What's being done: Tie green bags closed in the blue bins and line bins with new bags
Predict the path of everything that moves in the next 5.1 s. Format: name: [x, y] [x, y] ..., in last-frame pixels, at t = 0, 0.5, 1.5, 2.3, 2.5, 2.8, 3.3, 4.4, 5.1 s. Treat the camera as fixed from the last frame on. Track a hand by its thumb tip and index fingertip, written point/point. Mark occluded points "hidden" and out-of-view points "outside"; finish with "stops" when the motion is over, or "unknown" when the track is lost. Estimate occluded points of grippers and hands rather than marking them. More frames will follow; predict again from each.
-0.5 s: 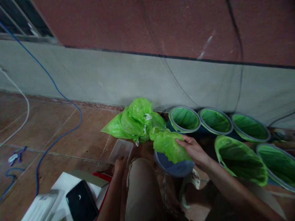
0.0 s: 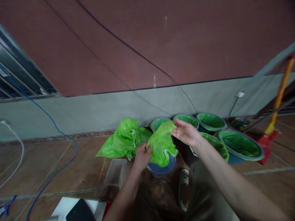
empty green bin liner: [161, 144] [173, 169] [189, 176] [187, 173] [183, 171] [185, 166] [182, 170] [164, 160] [171, 171]
left hand: [153, 146]/[154, 145] [147, 150]/[146, 148] [166, 157]/[162, 148] [141, 147]/[143, 143] [136, 147]/[139, 146] [156, 154]/[159, 148] [139, 149]/[140, 143] [148, 146]/[147, 137] [158, 149]/[159, 144]
right hand: [175, 118]/[173, 123] [178, 150]/[175, 149] [188, 140]/[184, 136] [200, 138]/[194, 133] [208, 137]/[204, 132] [198, 139]/[194, 135] [205, 142]/[200, 138] [161, 150]/[157, 142] [175, 131]/[171, 130]

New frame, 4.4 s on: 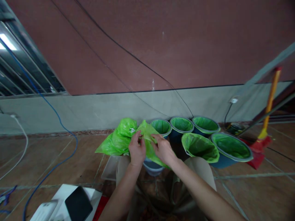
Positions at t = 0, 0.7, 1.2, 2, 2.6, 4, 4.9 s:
empty green bin liner: [150, 142] [154, 149] [157, 139] [149, 131] [131, 160] [133, 174] [140, 137]
left hand: [141, 138]/[141, 131] [150, 142]/[152, 138] [133, 150]/[136, 148] [111, 156]/[114, 152] [104, 155]/[114, 154] [101, 170]/[100, 165] [107, 157]/[106, 147]
right hand: [153, 142]/[150, 136] [163, 123]/[160, 123] [196, 110]/[198, 110] [182, 157]/[182, 161] [148, 187]/[144, 191] [160, 145]/[160, 143] [175, 145]/[171, 134]

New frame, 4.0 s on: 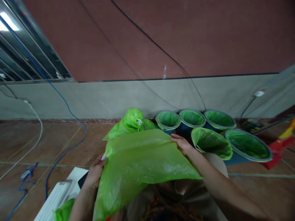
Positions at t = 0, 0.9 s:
empty green bin liner: [141, 165] [150, 129]
left hand: [109, 159]/[109, 153] [116, 147]/[114, 137]
right hand: [170, 138]/[169, 136] [188, 140]/[184, 128]

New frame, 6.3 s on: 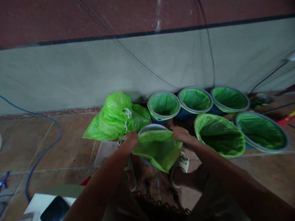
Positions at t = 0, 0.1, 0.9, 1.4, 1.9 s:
right hand: [173, 134]/[172, 133] [166, 134]/[164, 130] [167, 129]/[166, 130] [157, 128]/[153, 120] [158, 124]/[158, 126]

